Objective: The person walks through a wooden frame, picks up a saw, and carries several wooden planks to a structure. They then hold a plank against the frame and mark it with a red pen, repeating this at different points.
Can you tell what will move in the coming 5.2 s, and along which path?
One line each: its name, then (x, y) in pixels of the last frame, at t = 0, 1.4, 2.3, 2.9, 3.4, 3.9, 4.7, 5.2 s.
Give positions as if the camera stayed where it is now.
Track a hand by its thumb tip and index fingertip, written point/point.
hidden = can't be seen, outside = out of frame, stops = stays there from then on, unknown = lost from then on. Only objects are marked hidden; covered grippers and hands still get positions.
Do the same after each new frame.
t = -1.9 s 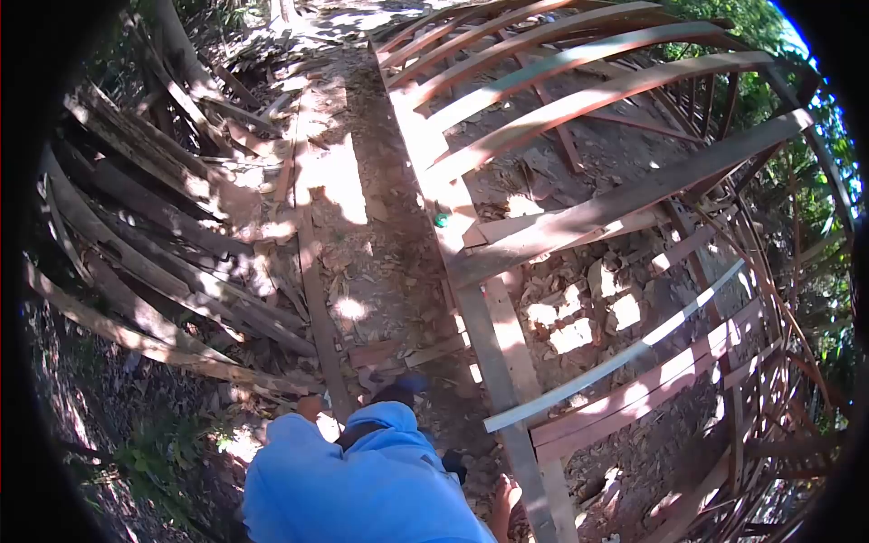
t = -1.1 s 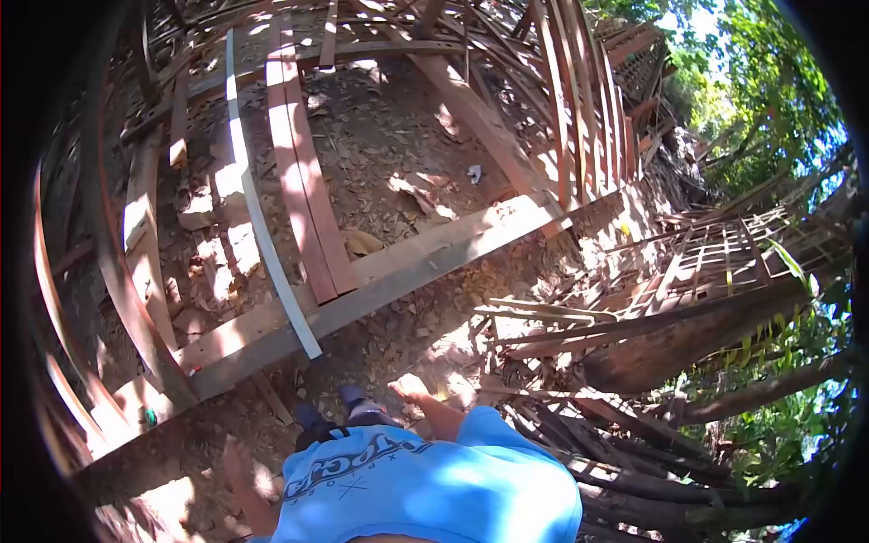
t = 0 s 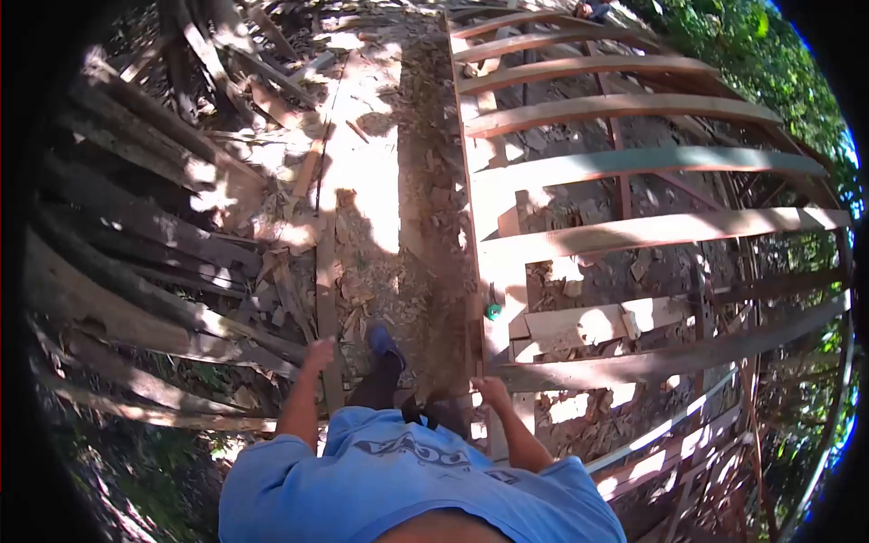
hand saw with wooden handle: hidden (483, 41) (485, 51) outside outside (345, 27) (322, 68) (342, 45)
left hand: (331, 339)/(330, 348) (333, 66)/(334, 71) (387, 29)/(386, 36) (348, 53)/(351, 64) (347, 12)/(350, 25) (332, 53)/(332, 63) (319, 92)/(316, 103) (352, 69)/(344, 79)
right hand: (470, 385)/(475, 384) (454, 68)/(456, 76) (469, 65)/(475, 70) outside/(432, 3) (375, 33)/(367, 33) (367, 40)/(366, 44) (433, 73)/(436, 78) (399, 65)/(404, 68)

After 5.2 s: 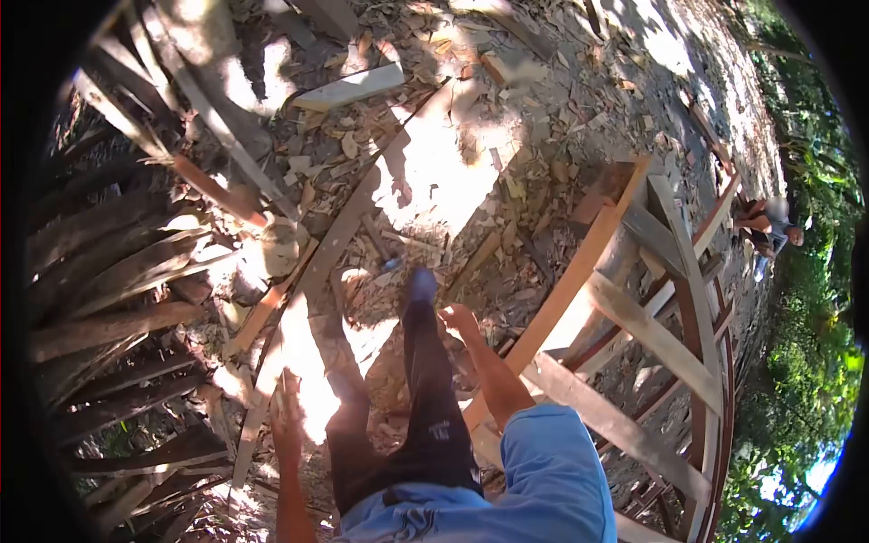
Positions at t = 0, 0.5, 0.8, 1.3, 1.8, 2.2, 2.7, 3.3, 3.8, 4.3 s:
hand saw with wooden handle: (285, 360) (367, 302) (371, 299) (347, 314) (328, 367) (326, 379) (312, 402) (285, 430) outside outside
bundle of wooden-handled tools and sticks: hidden (492, 175) (491, 174) (423, 236) (367, 223) (360, 257) (330, 298) (309, 318) (199, 429) (191, 505)
left hand: (296, 416)/(286, 402) (365, 382)/(346, 378) (379, 368)/(360, 365) (365, 385)/(351, 382) (349, 413)/(344, 410) (344, 424)/(341, 420) (327, 437)/(326, 434) (312, 463)/(312, 458) outside outside
right hand: (438, 311)/(447, 313) (498, 190)/(510, 179) (490, 191)/(501, 188) (429, 247)/(433, 241) (369, 241)/(379, 236) (359, 272)/(362, 272) (328, 310)/(331, 307) (311, 332)/(314, 326) (215, 469)/(202, 438) (205, 525)/(203, 515)

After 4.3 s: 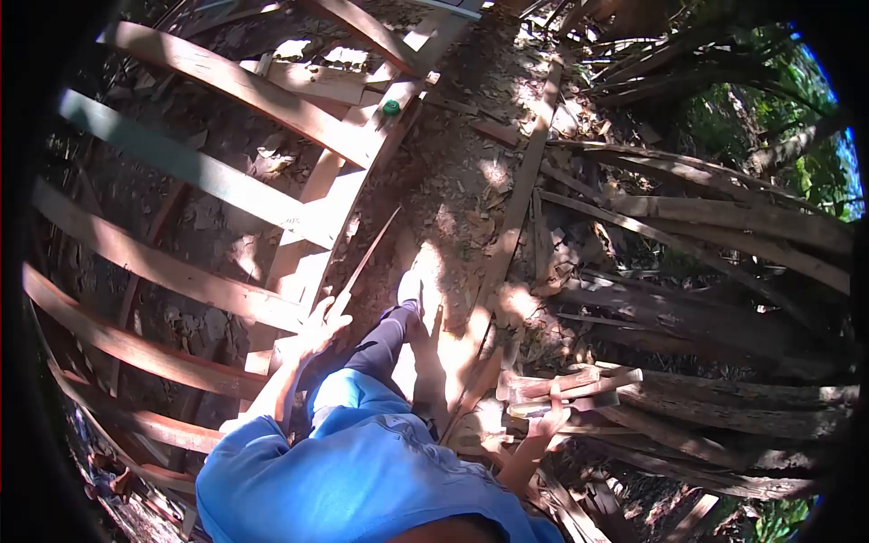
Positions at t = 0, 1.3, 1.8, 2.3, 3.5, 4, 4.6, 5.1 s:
hand saw with wooden handle: (364, 265) outside outside outside outside outside stops
bundle of wooden-handled tools and sticks: (568, 390) outside outside outside outside outside stops
left hand: (350, 321)/(331, 301) outside outside outside outside outside outside outside
right hand: (558, 393)/(558, 385) outside outside outside outside outside outside outside

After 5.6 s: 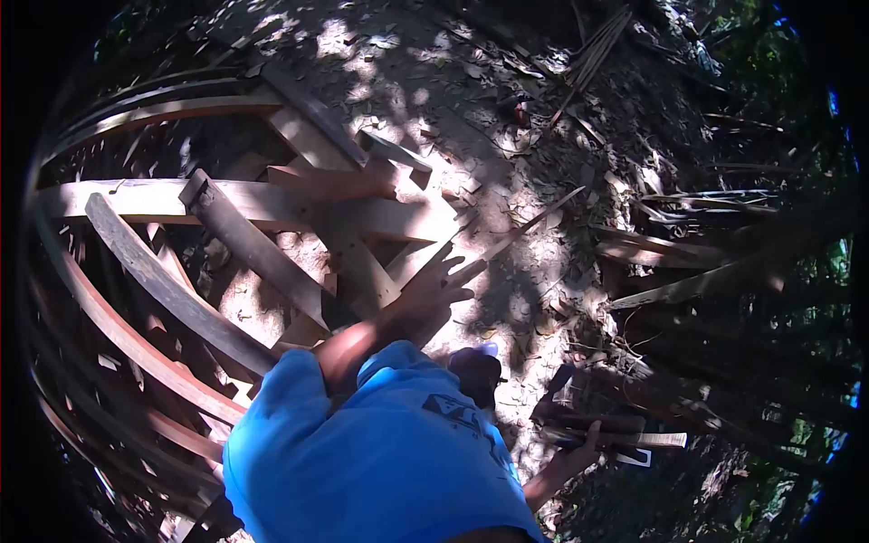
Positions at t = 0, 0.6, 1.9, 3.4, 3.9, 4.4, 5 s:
hand saw with wooden handle: (516, 233) (492, 139) (429, 137) (422, 149) stops
bundle of wooden-handled tools and sticks: (608, 434) (642, 159) (462, 120) hidden hidden hidden hidden
left hand: (469, 297)/(460, 263) (526, 179)/(489, 174) (460, 139)/(445, 145) (514, 283)/(514, 283) (561, 336)/(563, 329) (487, 421)/(490, 413) (424, 461)/(431, 458)
right hand: (598, 425)/(599, 420) (624, 161)/(621, 163) (458, 120)/(458, 123) (491, 167)/(486, 166) (494, 251)/(484, 255) (424, 319)/(419, 316) (358, 233)/(359, 254)

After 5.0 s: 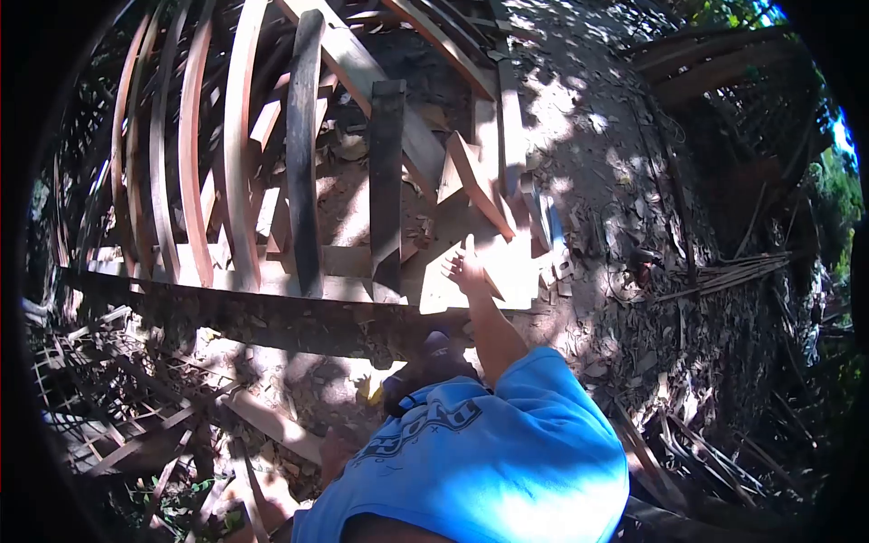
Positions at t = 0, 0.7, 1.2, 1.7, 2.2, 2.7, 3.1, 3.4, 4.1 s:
short reddish wooden plank: (482, 186) (499, 210) (550, 170) (531, 170) (537, 167) (537, 167) (537, 167) (537, 167) hidden
short pale tapered wooden plank: (445, 251) (445, 251) (445, 251) (445, 251) (445, 218) (543, 193) (591, 199) (564, 221) (534, 242)
left hand: (336, 429)/(342, 433) (359, 317)/(357, 327) (367, 290)/(364, 298) (372, 287)/(368, 287) (384, 320)/(382, 321) (364, 312)/(362, 325) (390, 280)/(386, 287) (393, 280)/(389, 285) (370, 337)/(371, 342)
right hand: (469, 238)/(453, 252) (525, 212)/(502, 205) (574, 166)/(558, 166) (551, 156)/(543, 163) (471, 148)/(474, 153) (550, 154)/(565, 147) (600, 182)/(618, 176) (569, 210)/(582, 214) (486, 303)/(494, 307)

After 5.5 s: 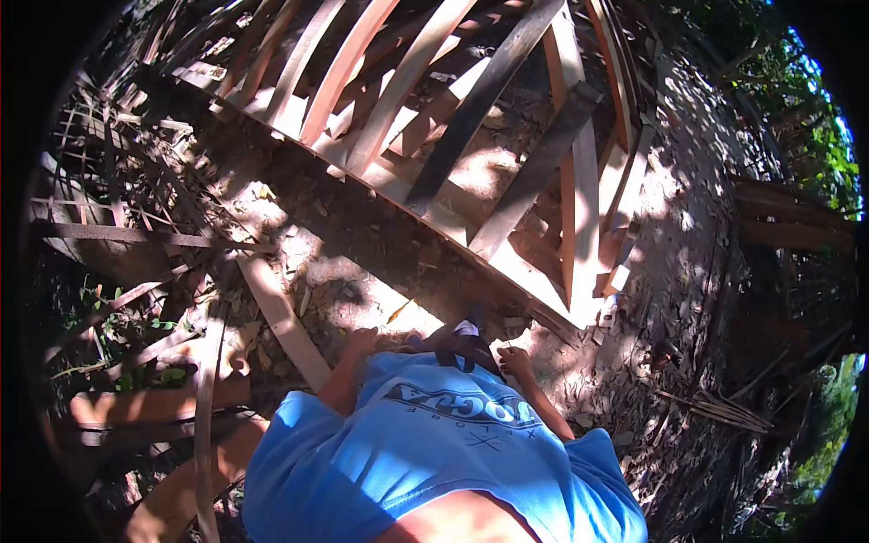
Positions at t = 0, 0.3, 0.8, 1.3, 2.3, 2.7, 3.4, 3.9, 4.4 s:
left hand: (380, 338)/(375, 332) (378, 341)/(374, 331) (390, 341)/(384, 334) (394, 337)/(389, 325) (389, 340)/(386, 330) (381, 338)/(381, 331) (371, 310)/(366, 314) (366, 186)/(370, 196) (340, 203)/(343, 215)
right hand: (497, 348)/(499, 354) (492, 338)/(493, 343) (497, 340)/(499, 346) (497, 342)/(499, 348) (492, 342)/(495, 348) (490, 341)/(494, 346) (506, 197)/(510, 183) (528, 167)/(526, 147) (463, 98)/(467, 86)

